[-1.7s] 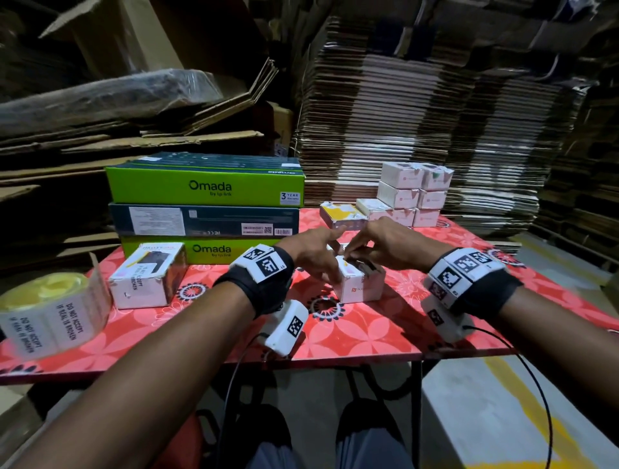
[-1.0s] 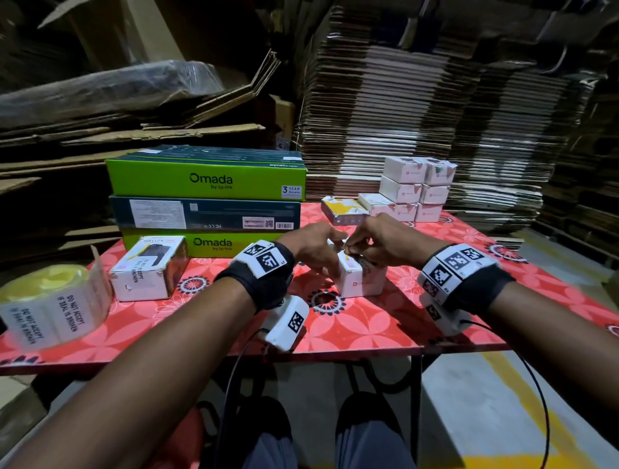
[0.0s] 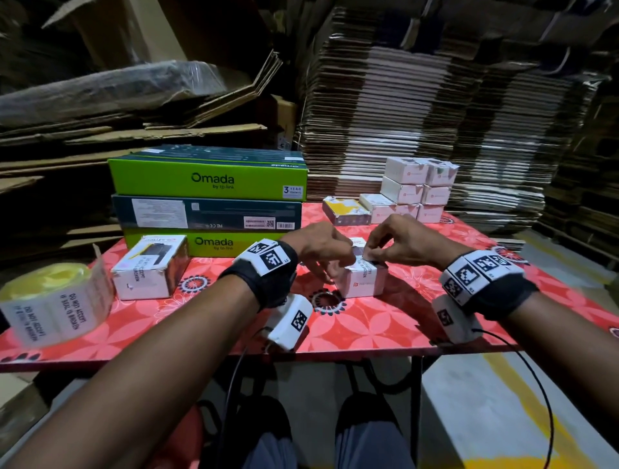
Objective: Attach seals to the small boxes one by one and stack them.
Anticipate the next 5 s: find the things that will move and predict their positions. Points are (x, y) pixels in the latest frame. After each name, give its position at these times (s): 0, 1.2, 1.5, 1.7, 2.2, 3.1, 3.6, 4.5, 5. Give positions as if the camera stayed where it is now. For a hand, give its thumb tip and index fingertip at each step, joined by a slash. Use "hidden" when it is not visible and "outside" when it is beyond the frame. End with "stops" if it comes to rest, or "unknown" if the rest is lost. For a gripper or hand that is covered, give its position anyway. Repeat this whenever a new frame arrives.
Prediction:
small white product box: (360, 272) (360, 273) (360, 273) (360, 273) (360, 273) (361, 273) (361, 273) (340, 278) (260, 280)
clear printed seal sticker: (359, 258) (361, 255) (359, 256) (359, 255) (362, 254) (363, 265) (363, 265) (340, 272) (261, 275)
left hand: (343, 264)/(344, 265) (358, 259)/(353, 263) (355, 254)/(351, 254) (355, 252)/(350, 253) (352, 255)/(350, 259) (354, 276)/(350, 256) (361, 281)/(351, 253) (329, 288)/(324, 260) (244, 291)/(242, 267)
right hand: (367, 256)/(368, 258) (369, 259)/(369, 256) (365, 254)/(369, 253) (364, 253)/(371, 254) (363, 254)/(371, 253) (361, 282)/(373, 261) (374, 286)/(371, 260) (351, 282)/(363, 264) (275, 283)/(292, 268)

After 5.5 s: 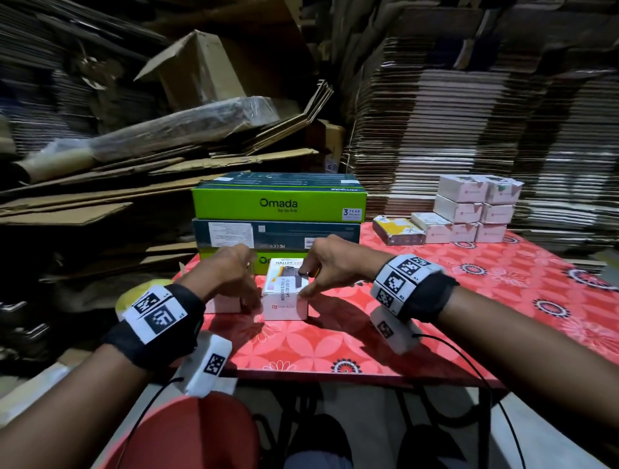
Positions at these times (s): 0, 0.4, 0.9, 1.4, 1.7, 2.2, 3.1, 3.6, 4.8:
small white product box: (285, 291) (271, 288) (265, 287) (265, 284) (265, 284) (266, 285) (262, 279) stops
clear printed seal sticker: (286, 287) (272, 284) (263, 283) stops
left hand: (270, 312)/(251, 273) (245, 309)/(243, 291) (230, 298)/(240, 286) (236, 281)/(243, 272) (238, 279)/(243, 269) (260, 274)/(257, 262) (421, 255)/(420, 245) (445, 234)/(436, 220) (455, 249)/(440, 244)
right hand: (298, 293)/(307, 283) (279, 292)/(296, 282) (271, 291)/(293, 283) (276, 288)/(299, 281) (274, 289)/(298, 284) (281, 290)/(284, 260) (441, 257)/(442, 244) (449, 236)/(449, 221) (448, 249)/(445, 225)

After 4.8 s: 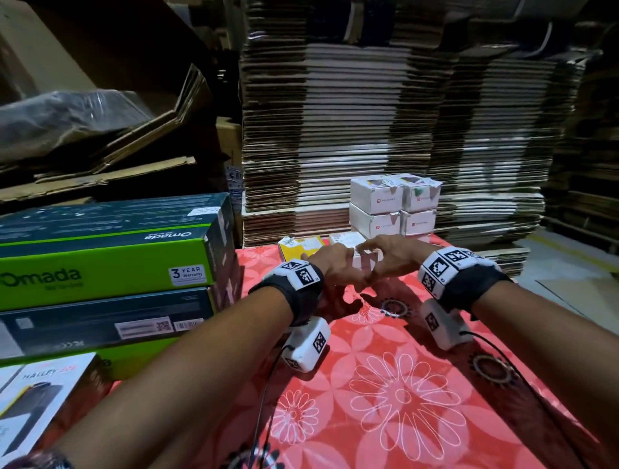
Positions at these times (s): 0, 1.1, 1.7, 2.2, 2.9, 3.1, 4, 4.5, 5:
small white product box: (354, 251) (361, 301) (304, 338) (253, 413) (259, 446) (260, 449) (252, 460) (256, 452) (252, 462)
left hand: (368, 286)/(352, 276) (350, 311)/(346, 285) (289, 344)/(284, 316) (230, 428)/(230, 386) (245, 457)/(259, 360) (247, 463)/(261, 364) (246, 463)/(258, 372) (246, 467)/(258, 375) outside/(259, 379)
right hand: (363, 282)/(360, 245) (373, 312)/(368, 285) (306, 356)/(342, 322) (269, 435)/(272, 383) (270, 425)/(254, 422) (268, 429)/(266, 419) outside/(272, 445) (283, 438)/(284, 432) (256, 445)/(244, 426)

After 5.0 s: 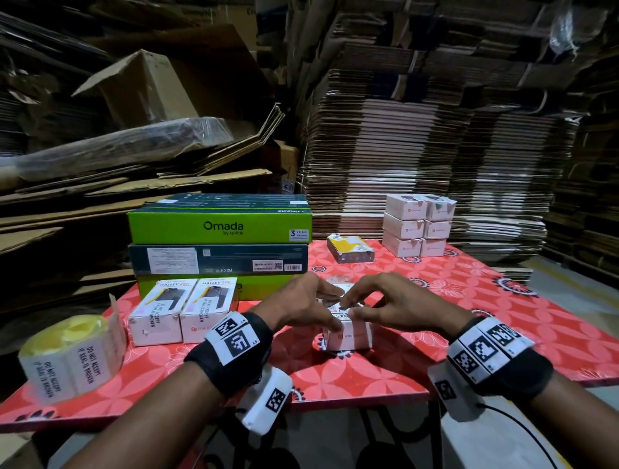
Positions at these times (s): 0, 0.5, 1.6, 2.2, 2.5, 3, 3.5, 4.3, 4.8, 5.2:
whitish seal sticker: (345, 310) (348, 305) (361, 278) (351, 273) (356, 277) (362, 276) (361, 268) (375, 271) (373, 290) (366, 302)
left hand: (342, 327)/(342, 293) (340, 323)/(341, 291) (356, 271)/(353, 282) (350, 266)/(350, 272) (350, 271)/(352, 276) (347, 277)/(352, 281) (355, 277)/(356, 276) (353, 289)/(353, 278) (353, 320)/(350, 288) (356, 326)/(350, 291)
right hand: (350, 311)/(342, 305) (351, 299)/(353, 304) (359, 263)/(357, 274) (354, 266)/(351, 264) (360, 269)/(355, 269) (361, 282)/(355, 268) (362, 277)/(360, 262) (371, 279)/(374, 275) (370, 300)/(370, 296) (364, 309)/(369, 306)

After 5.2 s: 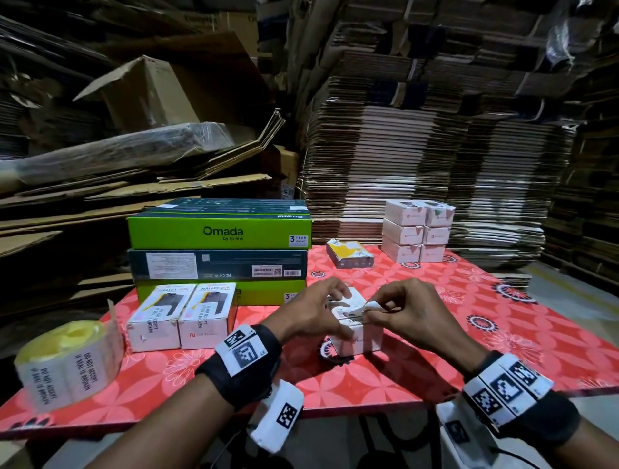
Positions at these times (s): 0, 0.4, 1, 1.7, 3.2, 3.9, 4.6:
whitish seal sticker: (366, 308) (358, 310) (358, 323) (353, 339) (358, 328) stops
left hand: (355, 332)/(349, 297) (350, 336)/(356, 304) (349, 331)/(357, 310) (349, 336)/(358, 314) (351, 345)/(357, 313) (346, 346)/(354, 316) (344, 342)/(350, 311)
right hand: (363, 316)/(368, 313) (361, 316)/(372, 319) (368, 332)/(363, 329) (358, 350)/(356, 342) (364, 341)/(371, 318) (377, 330)/(370, 316) (375, 337)/(373, 320)

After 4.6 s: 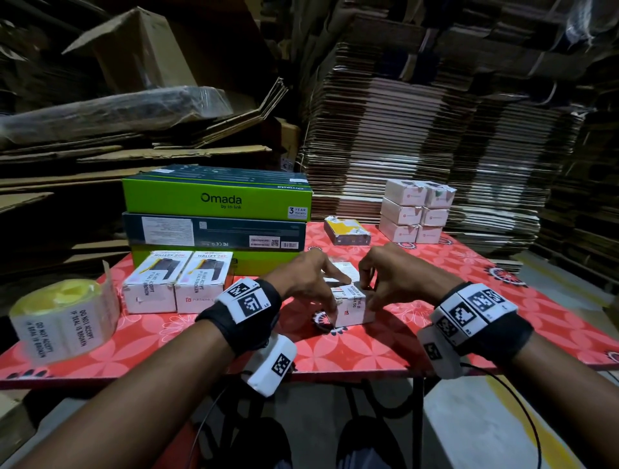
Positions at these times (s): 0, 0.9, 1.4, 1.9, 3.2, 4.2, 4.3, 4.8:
whitish seal sticker: (353, 297) (352, 293) (339, 288) (347, 291) (356, 300) (347, 294) (346, 294) (357, 295)
left hand: (338, 313)/(346, 284) (340, 309)/(341, 277) (339, 311)/(341, 257) (338, 308)/(337, 261) (346, 301)/(340, 269) (339, 303)/(338, 271) (341, 305)/(338, 272) (359, 310)/(339, 272)
right hand: (369, 310)/(368, 293) (364, 284)/(356, 283) (342, 278)/(332, 280) (353, 281)/(347, 284) (368, 300)/(366, 297) (349, 285)/(347, 290) (352, 280)/(342, 284) (359, 310)/(353, 283)

